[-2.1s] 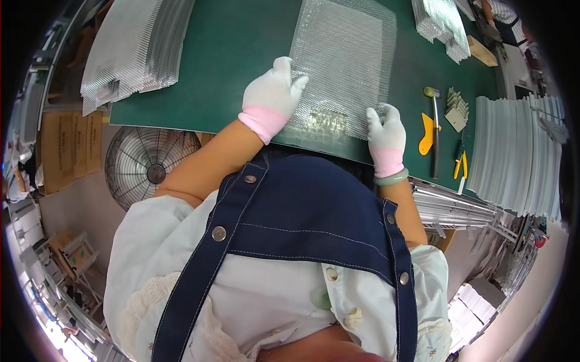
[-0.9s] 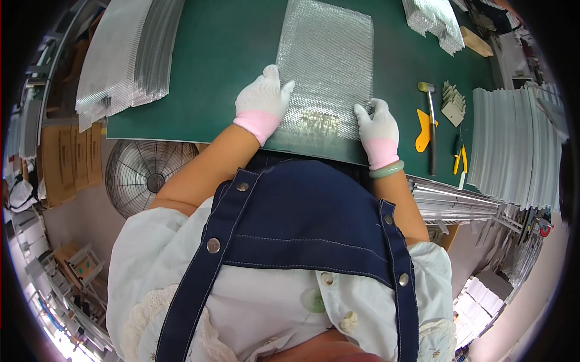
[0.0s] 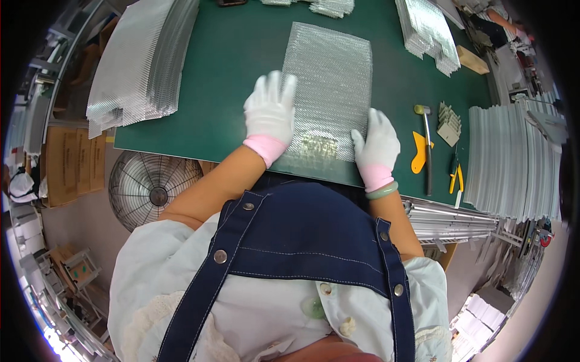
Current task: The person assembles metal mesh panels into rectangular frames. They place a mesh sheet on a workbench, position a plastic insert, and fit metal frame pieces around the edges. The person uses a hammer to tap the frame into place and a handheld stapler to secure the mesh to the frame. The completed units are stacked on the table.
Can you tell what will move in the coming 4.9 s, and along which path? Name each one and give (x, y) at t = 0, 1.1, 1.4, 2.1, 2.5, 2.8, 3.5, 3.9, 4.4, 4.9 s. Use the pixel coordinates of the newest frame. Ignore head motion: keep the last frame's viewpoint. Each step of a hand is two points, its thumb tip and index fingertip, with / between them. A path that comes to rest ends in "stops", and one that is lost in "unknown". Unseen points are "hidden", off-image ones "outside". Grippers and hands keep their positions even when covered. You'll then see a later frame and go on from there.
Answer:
layered metal mesh panel: (326, 89) (326, 89) (326, 89) (326, 89) (326, 89) (326, 89) (327, 88) (327, 95) (323, 93) (327, 105)
single metal mesh sheet: hidden (428, 16) (420, 13) outside (351, 86) (330, 86) (326, 86) (326, 94) (323, 94) hidden
left hand: (292, 104)/(285, 80) (303, 121)/(287, 101) (302, 121)/(285, 105) (351, 24)/(349, 2) (311, 101)/(283, 75) (305, 103)/(275, 83) (304, 102)/(276, 94) (307, 108)/(276, 96) (306, 149)/(294, 122) (298, 174)/(292, 163)
right hand: (356, 128)/(374, 110) (417, 27)/(425, 32) (436, 19)/(436, 21) (356, 134)/(341, 103) (378, 128)/(402, 112) (353, 113)/(385, 99) (348, 115)/(374, 103) (344, 122)/(367, 118) (332, 155)/(345, 143) (442, 127)/(449, 116)

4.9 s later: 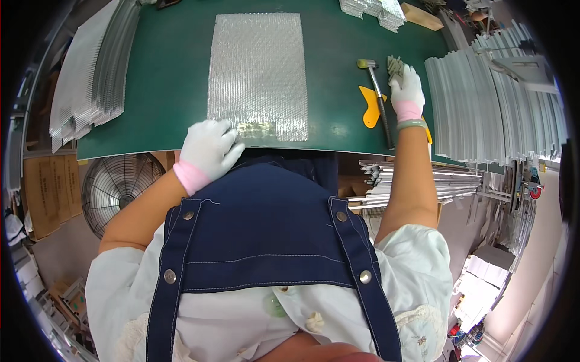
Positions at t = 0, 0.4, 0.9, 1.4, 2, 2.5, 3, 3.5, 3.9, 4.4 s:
layered metal mesh panel: (258, 75) (259, 87) (257, 99) (258, 98) (258, 99) (255, 100) (256, 96) (265, 95) (268, 94) (268, 104)
gray plastic insert: (399, 80) (404, 110) (267, 163) (265, 168) (267, 164) (263, 158) (264, 152) (267, 153) (271, 148) (275, 160)
left hand: (239, 147)/(232, 138) (227, 156)/(234, 170) (235, 147)/(240, 147) (236, 149)/(242, 150) (235, 150)/(242, 149) (251, 160)/(252, 162) (246, 155)/(252, 161) (273, 130)/(283, 96) (275, 130)/(285, 96) (277, 141)/(286, 112)
right hand: (393, 79)/(399, 67) (398, 109)/(402, 101) (278, 164)/(270, 158) (271, 169)/(266, 163) (277, 166)/(272, 160) (277, 154)/(271, 153) (296, 140)/(287, 141) (270, 155)/(262, 164) (274, 146)/(265, 156) (277, 162)/(269, 165)

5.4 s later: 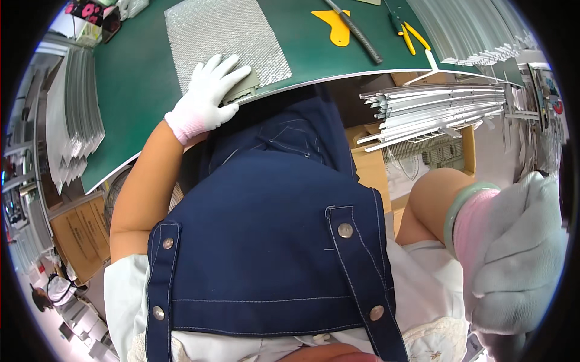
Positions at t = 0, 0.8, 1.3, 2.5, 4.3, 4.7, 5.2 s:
layered metal mesh panel: (225, 43) (232, 29) (232, 29) (232, 29) (224, 70) (229, 73) (229, 77)
gray plastic insert: (241, 86) (245, 98) (245, 98) (245, 98) (247, 117) (248, 118) (248, 123)
metal frame strip: hidden (431, 125) (313, 66) (259, 149) (254, 142) (252, 137) (249, 142)
left hand: (232, 104)/(246, 68) (250, 98)/(265, 63) (183, 60)/(228, 26) (179, 119)/(160, 126) (200, 131)/(204, 119) (204, 126)/(206, 120) (203, 129)/(210, 123)
right hand: (477, 333)/(476, 298) (372, 136)/(369, 135) (393, 115)/(399, 95) (294, 88)/(310, 63) (293, 97)/(290, 95) (294, 94)/(285, 93) (287, 96)/(278, 95)

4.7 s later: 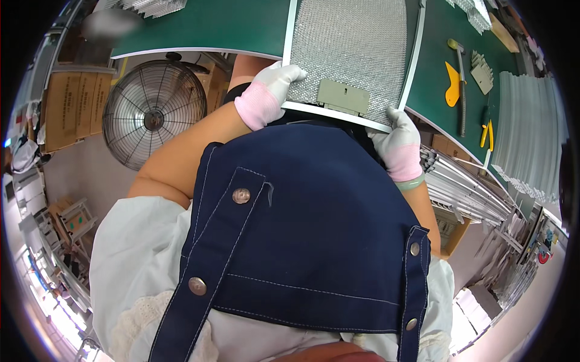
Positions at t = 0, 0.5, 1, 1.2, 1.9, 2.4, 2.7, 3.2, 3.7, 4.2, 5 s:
layered metal mesh panel: (349, 47) (347, 51) (346, 51) (342, 53) (343, 59) (346, 59) (347, 61) (353, 57) (376, 40) (386, 29) (376, 89)
gray plastic insert: (343, 97) (341, 101) (335, 99) (332, 101) (328, 104) (332, 106) (338, 113) (335, 119) (341, 120) (348, 123) (447, 196)
metal frame strip: (335, 115) (331, 117) (328, 115) (324, 117) (323, 121) (327, 123) (331, 131) (325, 136) (329, 138) (332, 138) (460, 208)
left hand: (302, 74)/(303, 69) (300, 76)/(306, 75) (296, 71)/(304, 67) (295, 73)/(307, 70) (294, 76)/(305, 73) (294, 69)/(295, 70) (295, 74)/(304, 79) (306, 35)/(307, 42) (328, 8)/(332, 13) outside (248, 182)/(288, 157)
right hand: (393, 109)/(384, 101) (390, 107)/(380, 99) (381, 111)/(374, 115) (381, 112)/(372, 109) (369, 121)/(363, 126) (387, 109)/(378, 106) (396, 105)/(387, 97) (392, 114)/(381, 100) (405, 120)/(400, 101) (415, 129)/(416, 99) (483, 157)/(472, 139)

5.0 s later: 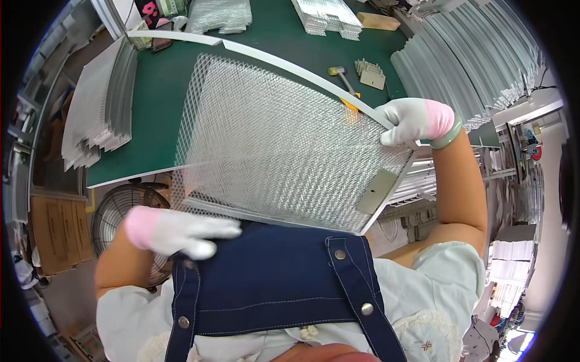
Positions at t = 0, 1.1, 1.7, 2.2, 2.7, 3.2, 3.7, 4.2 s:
layered metal mesh panel: (285, 149) (290, 166) (291, 172) (302, 170) (296, 169) (286, 168) (285, 171) (278, 173)
metal frame strip: (391, 192) (392, 194) (394, 189) (396, 199) (394, 200) (385, 207) (385, 209) (382, 203)
left hand: (215, 251)/(238, 228) (340, 136)/(330, 117) (342, 130)/(323, 104) (346, 134)/(325, 118) (320, 115)/(299, 99) (306, 112)/(295, 104) (288, 106)/(273, 97) (272, 108)/(254, 107)
right hand: (383, 142)/(369, 137) (374, 142)/(373, 134) (356, 117)/(374, 118) (368, 129)/(372, 127) (366, 127)/(376, 128) (322, 113)/(334, 111) (315, 112)/(336, 117) (303, 110)/(313, 115)

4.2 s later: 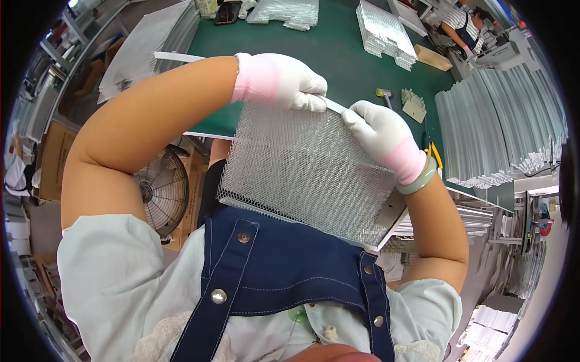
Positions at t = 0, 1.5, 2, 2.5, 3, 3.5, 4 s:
layered metal mesh panel: (306, 167) (324, 114) (283, 163) (274, 166) (274, 164) (275, 165) (276, 168)
gray plastic insert: (391, 208) (226, 150) (223, 148) (214, 155) (213, 157) stops
metal frame strip: (395, 224) (212, 161) (202, 159) (194, 165) (193, 169) stops
left hand: (320, 105)/(302, 99) (293, 64)/(300, 49) (284, 102)/(289, 93) (287, 102)/(272, 99) (283, 101)/(272, 99) (288, 102)/(271, 101) (288, 108)/(281, 104)
right hand: (346, 116)/(354, 124) (350, 192)/(351, 182) (317, 105)/(334, 110) (303, 105)/(321, 107) (295, 103)/(313, 104) (301, 107)/(312, 105) (325, 112)/(333, 110)

